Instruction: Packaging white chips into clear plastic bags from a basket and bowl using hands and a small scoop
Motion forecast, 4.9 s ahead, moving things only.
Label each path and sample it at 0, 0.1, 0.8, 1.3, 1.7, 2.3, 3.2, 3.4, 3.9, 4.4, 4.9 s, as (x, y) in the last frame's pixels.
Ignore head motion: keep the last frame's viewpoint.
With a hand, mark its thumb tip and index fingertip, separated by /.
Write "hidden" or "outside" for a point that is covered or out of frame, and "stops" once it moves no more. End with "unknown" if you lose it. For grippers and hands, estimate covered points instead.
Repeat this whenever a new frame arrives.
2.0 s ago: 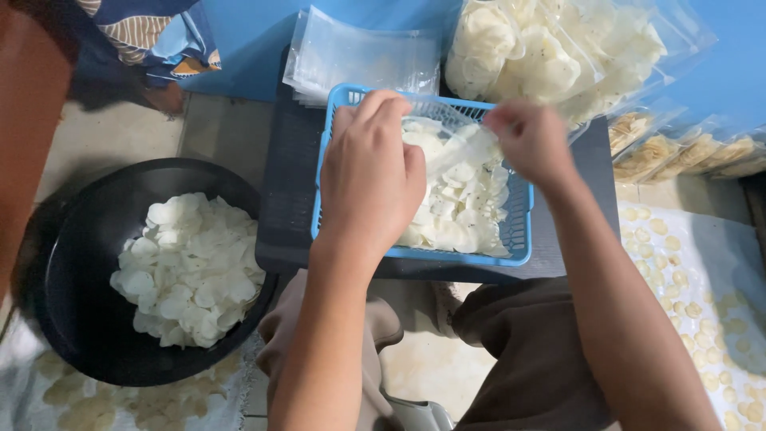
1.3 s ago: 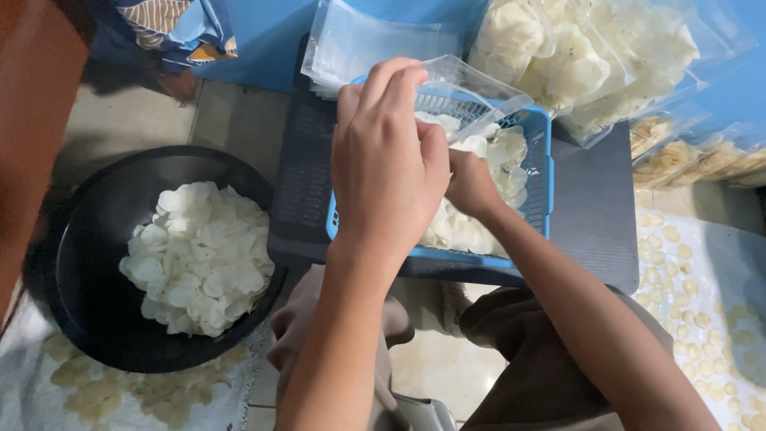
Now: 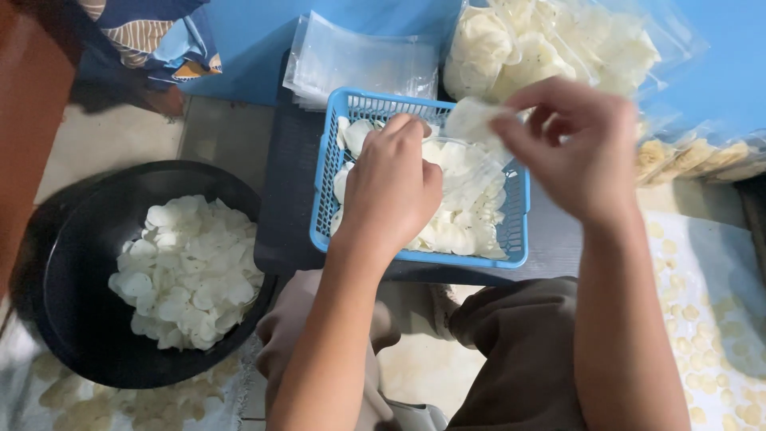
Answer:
clear zip bag with white chips: (461, 174) (460, 179) (487, 77) (503, 46) (508, 49) (503, 61) (518, 74) (524, 72) (560, 74) (537, 74) (553, 80)
round white chip: (473, 120) (452, 143) hidden hidden hidden hidden hidden hidden hidden hidden hidden
left hand: (416, 168)/(422, 139) (413, 168)/(422, 140) (409, 73)/(417, 29) (408, 78)/(440, 89) (411, 74)/(440, 43) (520, 165)/(436, 23) (427, 80)/(465, 33) (423, 74)/(463, 17) (468, 93)/(503, 43) (426, 77)/(472, 30) (479, 184)/(473, 112)
right hand: (498, 121)/(506, 112) (478, 149)/(481, 131) (571, 86)/(567, 77) (580, 84)/(538, 65) (557, 102)/(539, 62) (513, 143)/(528, 70) (586, 96)/(547, 35) (596, 95)/(555, 35) (562, 105)/(534, 37) (493, 167)/(494, 126) (563, 131)/(548, 121)

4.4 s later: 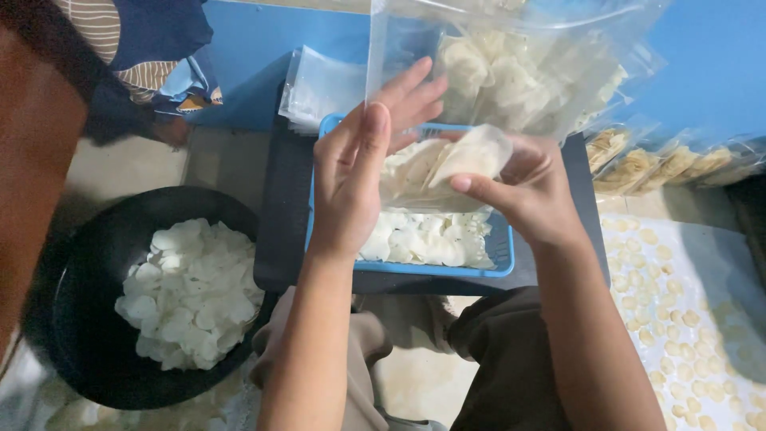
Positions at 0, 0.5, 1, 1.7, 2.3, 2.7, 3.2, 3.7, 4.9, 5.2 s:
clear zip bag with white chips: (485, 105) (504, 108) (544, 111) (485, 131) (415, 173) (424, 195) (413, 193) (424, 203) (401, 163) (430, 126)
left hand: (378, 115)/(421, 73) (447, 202)/(437, 138) (477, 194)/(463, 120) (444, 170)/(382, 61) (402, 125)/(377, 123) (405, 159)/(405, 155) (387, 174)/(398, 157) (394, 182)/(400, 165) (323, 133)/(342, 106) (415, 145)/(369, 82)
right hand: (461, 187)/(460, 150) (519, 152)/(504, 144) (671, 132)/(548, 69) (489, 162)/(486, 111) (426, 214)/(411, 156) (461, 233)/(457, 205) (460, 207)/(464, 195) (466, 156)/(474, 140) (456, 156)/(432, 155) (507, 104)/(467, 98)

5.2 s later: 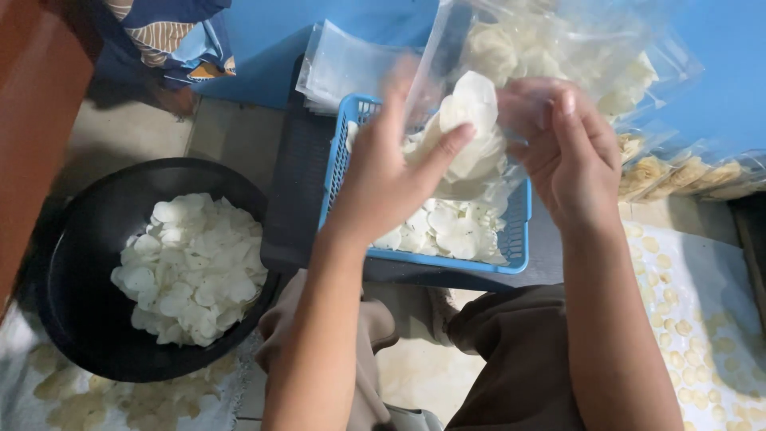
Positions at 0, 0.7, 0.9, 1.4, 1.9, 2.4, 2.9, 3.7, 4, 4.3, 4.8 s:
clear zip bag with white chips: (481, 114) (520, 96) (525, 92) (523, 103) (515, 116) (447, 186) (455, 196) (462, 197) (465, 205) (466, 206) (447, 200)
round white chip: hidden hidden hidden hidden hidden hidden hidden (490, 148) (460, 175) hidden hidden
left hand: (468, 133)/(421, 61) (496, 176)/(489, 137) (501, 190)/(495, 130) (509, 231)/(507, 126) (499, 208)/(462, 95) (468, 158)/(416, 118) (451, 164)/(450, 156) (432, 186)/(439, 160) (445, 194)/(453, 163) (446, 195)/(455, 165) (420, 186)/(438, 160)
right hand: (565, 97)/(522, 88) (490, 183)/(503, 121) (495, 185)/(521, 95) (509, 213)/(533, 80) (579, 158)/(572, 72) (447, 227)/(441, 149) (467, 214)/(468, 209) (506, 153)/(508, 139) (490, 190)/(473, 181) (486, 188)/(477, 180) (461, 238)/(480, 228)

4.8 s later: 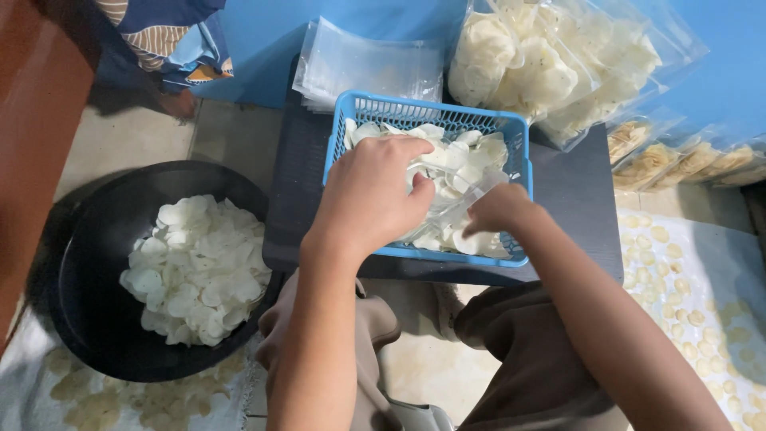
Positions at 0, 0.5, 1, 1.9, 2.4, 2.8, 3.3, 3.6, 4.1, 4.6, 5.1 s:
clear zip bag with white chips: (443, 194) (455, 195) (452, 200) (446, 180) (443, 177) (428, 163) (428, 167) (441, 177) (441, 181) (439, 174) (438, 171)
round white chip: hidden (511, 114) (445, 169) hidden hidden hidden hidden hidden hidden hidden hidden
round white chip: hidden hidden hidden hidden hidden hidden (504, 157) (544, 96) (441, 161) hidden hidden
left hand: (414, 180)/(433, 154) (420, 184)/(425, 151) (428, 186)/(429, 155) (418, 184)/(424, 166) (406, 180)/(425, 139) (387, 171)/(396, 142) (379, 177)/(396, 145) (396, 182)/(414, 146) (400, 185)/(420, 151) (393, 177)/(412, 148) (395, 179)/(413, 145)
right hand: (462, 232)/(481, 221) (533, 123)/(531, 115) (463, 172)/(482, 176) (461, 172)/(435, 136) (455, 171)/(440, 102) (477, 166)/(487, 144) (512, 169)/(518, 169) (528, 119)/(539, 89) (457, 161)/(454, 144) (478, 151)/(475, 141) (483, 159)/(487, 164)

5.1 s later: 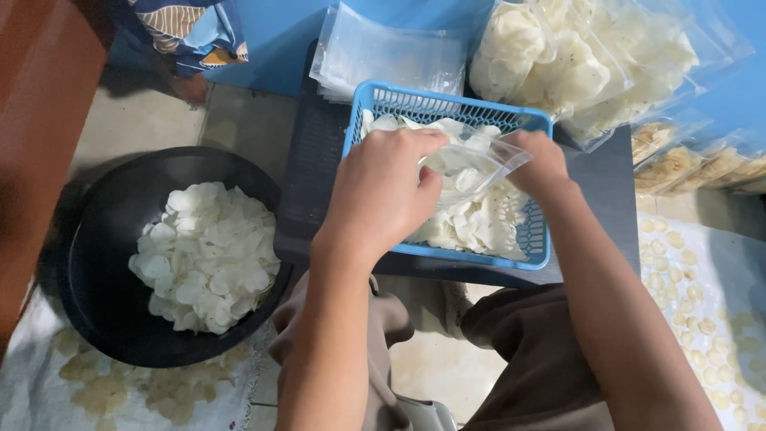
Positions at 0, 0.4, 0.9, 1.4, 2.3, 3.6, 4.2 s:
clear zip bag with white chips: (464, 170) (472, 186) (469, 193) (469, 189) (446, 156) (471, 197) (475, 187)
round white chip: hidden (535, 109) (467, 181) hidden hidden hidden hidden
left hand: (420, 177)/(439, 143) (422, 185)/(446, 152) (428, 183)/(450, 145) (427, 183)/(450, 148) (403, 161)/(416, 133) (432, 188)/(450, 149) (432, 187)/(451, 151)
right hand: (500, 158)/(504, 163) (563, 117)/(573, 93) (483, 180)/(470, 171) (478, 149)/(476, 151) (474, 186)/(482, 166) (478, 176)/(471, 164) (494, 144)/(487, 133)

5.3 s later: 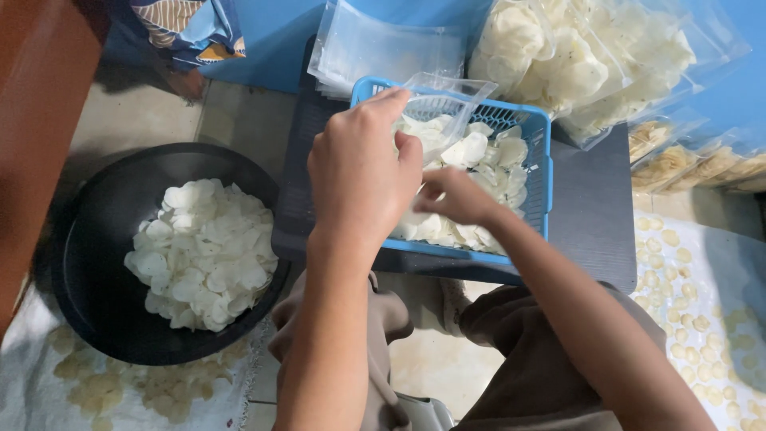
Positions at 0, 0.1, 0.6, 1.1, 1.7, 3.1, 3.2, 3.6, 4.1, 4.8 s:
clear zip bag with white chips: (437, 120) (440, 121) (446, 126) (477, 172) (479, 189) (535, 75) (527, 73) (559, 67) (538, 88) (514, 95)
round white chip: hidden hidden hidden (503, 141) (469, 168) hidden hidden hidden hidden hidden
left hand: (395, 143)/(400, 96) (395, 145)/(399, 97) (399, 145)/(403, 97) (436, 173)/(453, 134) (442, 185)/(464, 154) (554, 143)/(493, 16) (549, 134)/(492, 23) (597, 188)/outside (566, 166)/(553, 39) (415, 41)/(495, 23)
right hand: (425, 212)/(411, 196) (420, 233)/(408, 209) (463, 205)/(460, 192) (513, 159)/(520, 140) (485, 170)/(487, 164) (624, 62)/(611, 56) (607, 70)/(586, 61) (635, 66)/(620, 43) (641, 84)/(622, 67) (594, 119)/(572, 50)

